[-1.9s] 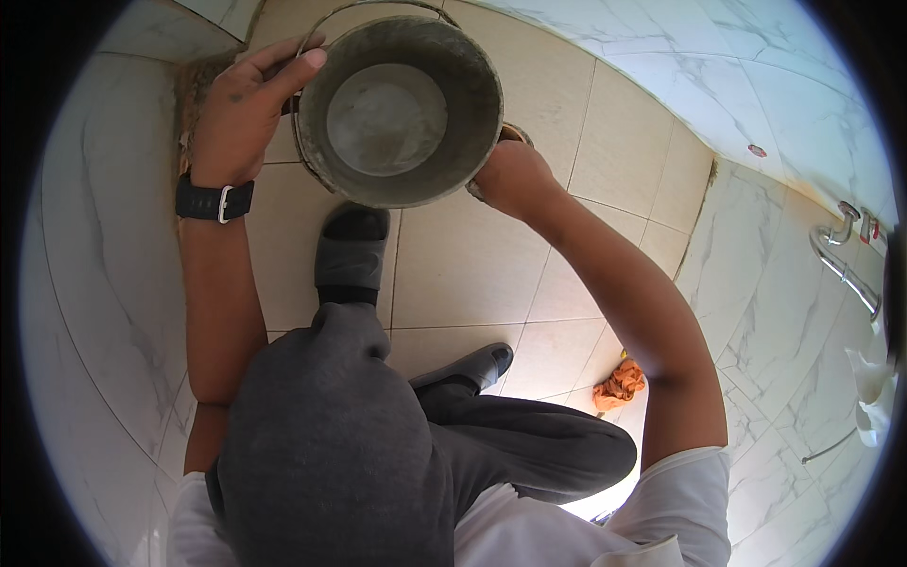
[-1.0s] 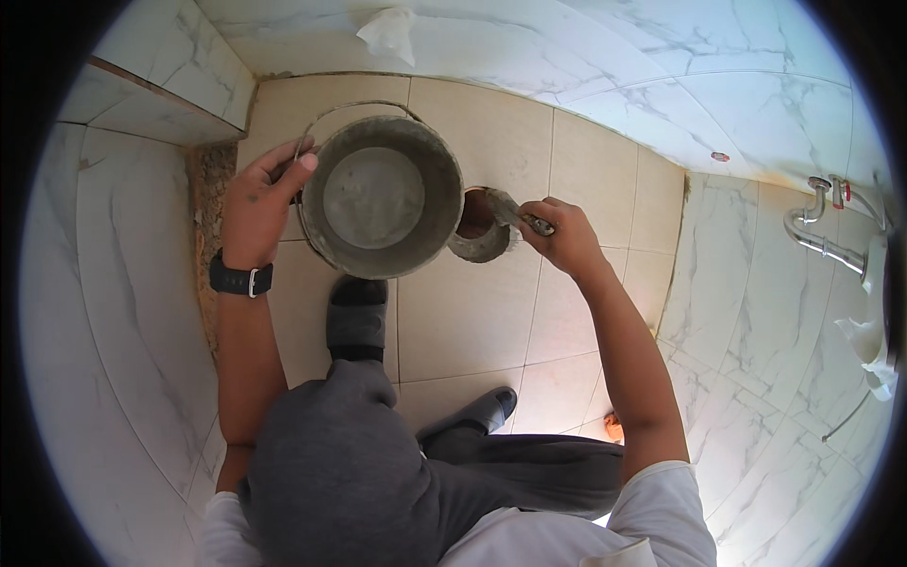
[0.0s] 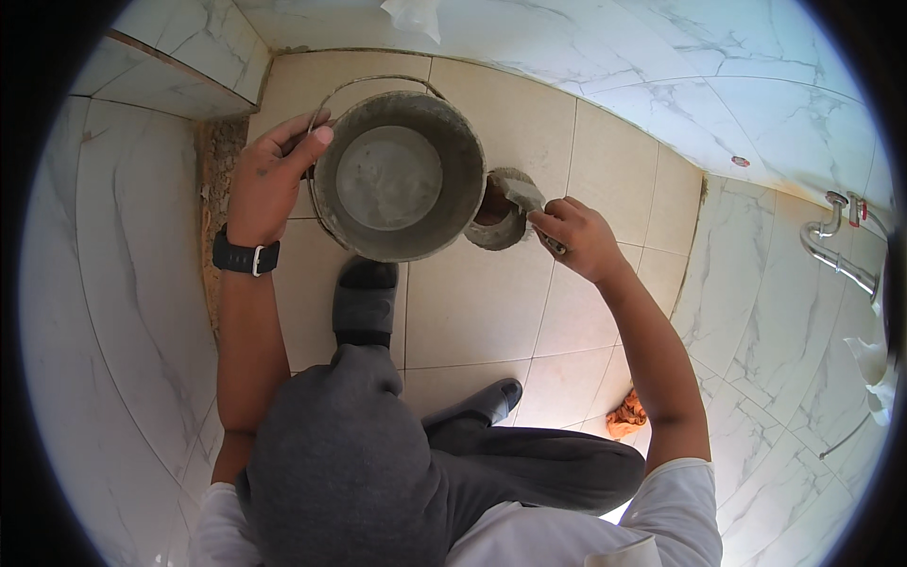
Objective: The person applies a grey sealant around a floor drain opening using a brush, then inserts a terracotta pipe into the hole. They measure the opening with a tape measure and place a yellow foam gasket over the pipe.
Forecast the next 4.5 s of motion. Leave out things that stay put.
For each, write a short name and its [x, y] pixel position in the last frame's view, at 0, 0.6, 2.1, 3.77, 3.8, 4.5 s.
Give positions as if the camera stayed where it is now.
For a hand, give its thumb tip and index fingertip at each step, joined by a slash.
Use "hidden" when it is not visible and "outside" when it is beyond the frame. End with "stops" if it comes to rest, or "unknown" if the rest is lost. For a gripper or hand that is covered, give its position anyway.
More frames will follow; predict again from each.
grey-coated bucket with wire handle: [398, 176] [394, 176] [404, 178] [368, 177] stops
grey sealant-coated brush: [533, 210] [515, 217] [424, 166] [519, 208] [517, 209] [514, 215]
left hand: [327, 132]/[325, 118] [326, 132]/[321, 119] [362, 133]/[351, 118] [300, 127]/[294, 115] stops
right hand: [549, 237]/[534, 220] [503, 240]/[510, 234] [415, 173]/[429, 161] [537, 217]/[530, 217] [537, 219]/[530, 219] [542, 227]/[531, 222]

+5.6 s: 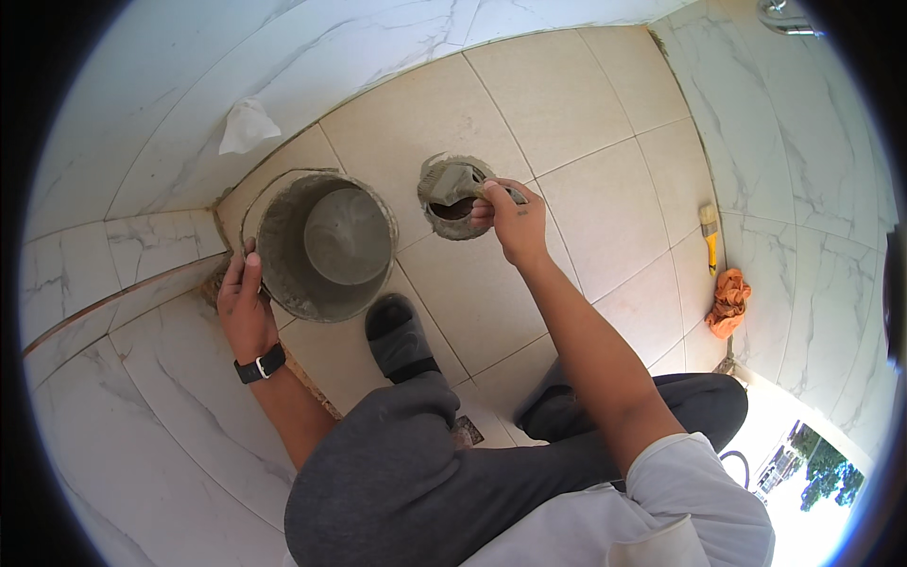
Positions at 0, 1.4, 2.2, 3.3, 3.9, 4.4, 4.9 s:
grey-coated bucket with wire handle: [327, 247] [315, 248] [320, 248] [328, 251] [314, 262] [317, 274] [321, 278]
grey sealant-coated brush: [472, 186] [468, 210] [473, 197] [468, 214] [455, 202] [474, 185] [467, 187]
left hand: [249, 255]/[252, 241] [237, 258]/[244, 241] [243, 258]/[246, 242] [248, 262]/[250, 246] [236, 275]/[238, 258] [235, 293]/[238, 275] [238, 300]/[241, 282]
right hand: [490, 182]/[482, 182] [482, 210]/[479, 210] [485, 203]/[485, 193] [481, 220]/[479, 207] [441, 189]/[463, 197] [472, 175]/[491, 188] [455, 187]/[477, 194]

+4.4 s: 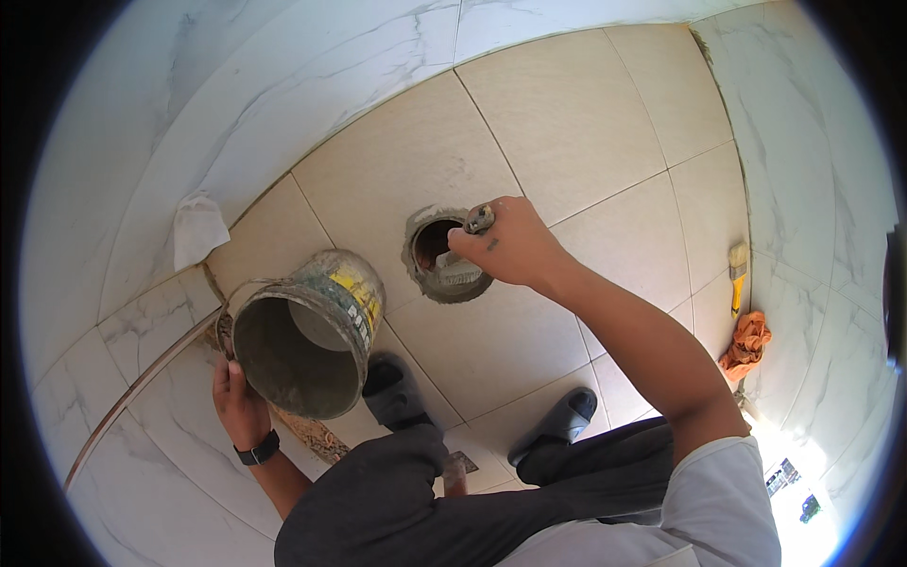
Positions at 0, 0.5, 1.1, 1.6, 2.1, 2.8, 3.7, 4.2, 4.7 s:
grey-coated bucket with wire handle: [308, 333] [312, 340] [321, 338] [319, 337] [317, 339] [317, 339] [308, 334] [296, 321] [291, 314]
grey sealant-coated brush: [463, 252] [455, 252] [453, 302] [445, 260] [449, 256] [402, 261] [444, 289] [459, 268] [457, 253]
left hand: [230, 365]/[232, 339] [234, 372]/[236, 347] [241, 366]/[241, 343] [240, 367]/[240, 341] [238, 370]/[239, 343] [238, 369]/[240, 343] [230, 367]/[232, 339] [221, 353]/[227, 331] [217, 347]/[225, 325]
right hand: [459, 243]/[484, 250] [441, 255]/[468, 257] [441, 310]/[458, 302] [416, 245]/[442, 242] [431, 235]/[465, 241] [410, 276]/[432, 270] [425, 289]/[450, 290] [451, 247]/[475, 261] [481, 227]/[473, 247]

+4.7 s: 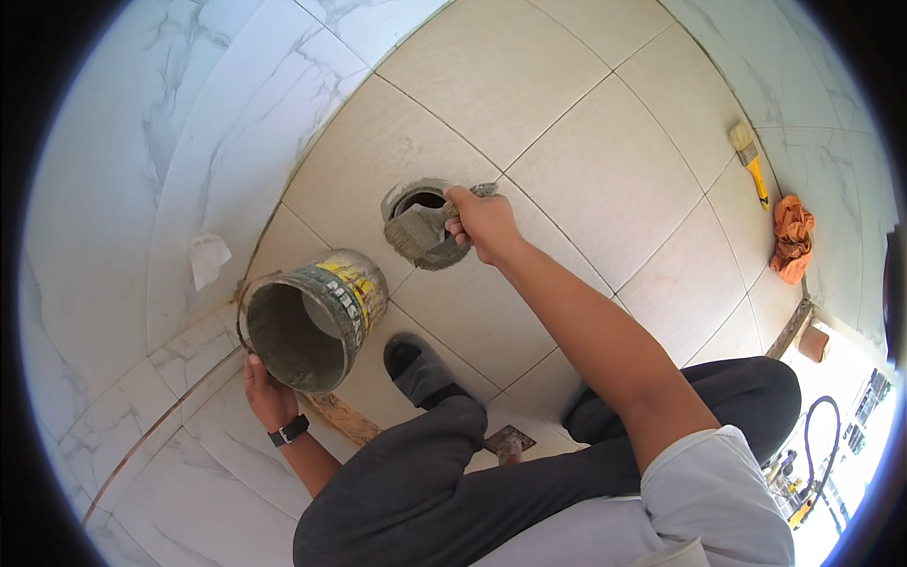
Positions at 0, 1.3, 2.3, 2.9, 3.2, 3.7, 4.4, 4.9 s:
grey sealant-coated brush: [437, 223] [430, 215] [460, 213] [421, 221] [426, 201] [428, 208] hidden hidden
left hand: [251, 358]/[257, 339] [260, 354]/[265, 334] [267, 348]/[270, 328] [267, 345]/[270, 325] [266, 341]/[271, 321] stops
right hand: [449, 191]/[451, 213] [457, 202]/[448, 215] [495, 203]/[483, 212] [411, 230]/[419, 213] [413, 202]/[439, 190] [413, 208]/[434, 197] [415, 241]/[420, 216] [412, 245]/[424, 235]

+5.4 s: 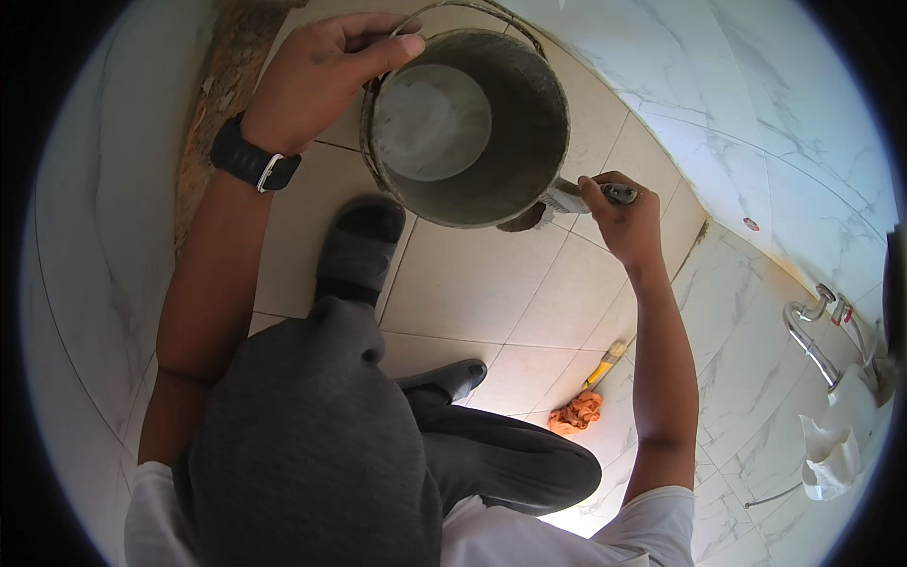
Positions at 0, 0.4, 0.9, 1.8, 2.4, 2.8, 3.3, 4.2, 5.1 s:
grey-coated bucket with wire handle: [469, 128] [466, 127] [465, 128] [453, 126] [444, 124] [437, 121] [425, 117] [403, 113] [397, 116]
grey sealant-coated brush: [578, 198] [547, 212] [543, 198] [516, 225] [552, 204] [526, 229] [526, 222] [522, 183] [528, 232]
left hand: [420, 46]/[411, 32] [411, 45]/[408, 29] [406, 42]/[407, 29] [396, 40]/[393, 29] [387, 37]/[382, 25] [382, 35]/[376, 27] [367, 32]/[365, 22] [350, 29]/[345, 18] [341, 31]/[340, 24]
right hand: [584, 185]/[592, 192] [552, 212]/[553, 209] [543, 190]/[550, 196] [496, 229]/[518, 221] [570, 197]/[559, 207] [523, 233]/[527, 228] [523, 233]/[527, 223] [533, 156]/[539, 177] [535, 232]/[532, 232]

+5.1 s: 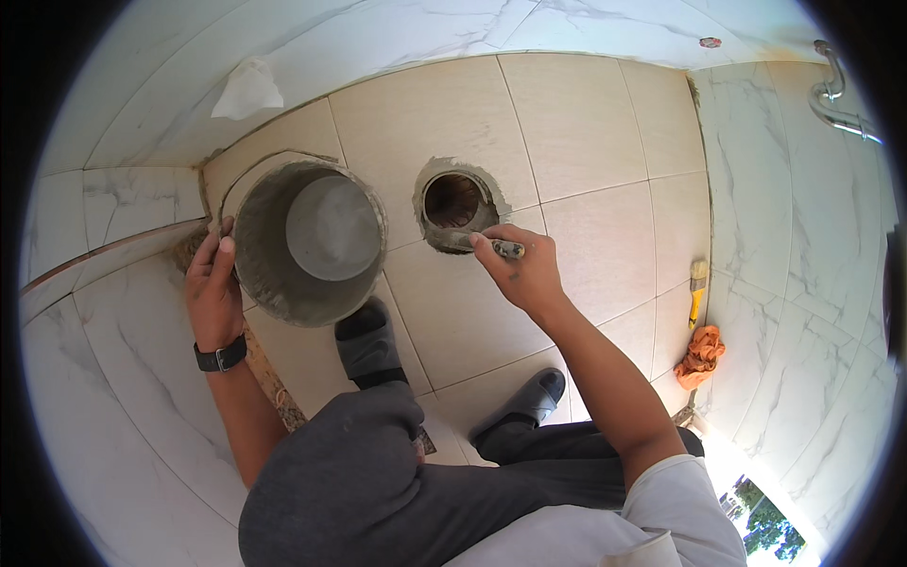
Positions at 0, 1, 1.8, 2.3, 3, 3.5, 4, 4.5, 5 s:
grey-coated bucket with wire handle: [310, 241] [311, 271] [308, 270] [307, 270] [318, 268] [323, 261] stops
grey sealant-coated brush: [475, 242] [522, 228] [470, 260] [480, 231] [496, 241] [509, 243] [516, 217] [522, 226] [529, 202]
left hand: [221, 238]/[229, 220] [212, 282]/[215, 257] [212, 282]/[215, 256] [211, 283]/[215, 257] [218, 279]/[221, 256] [228, 267]/[229, 245] [231, 266]/[232, 242] stops
right hand: [476, 240]/[484, 237] [527, 241]/[532, 231] [475, 282]/[480, 266] [477, 244]/[486, 231] [505, 263]/[500, 244] [522, 266]/[515, 249] [526, 219]/[532, 216] [541, 218]/[544, 231] [544, 186]/[548, 202]

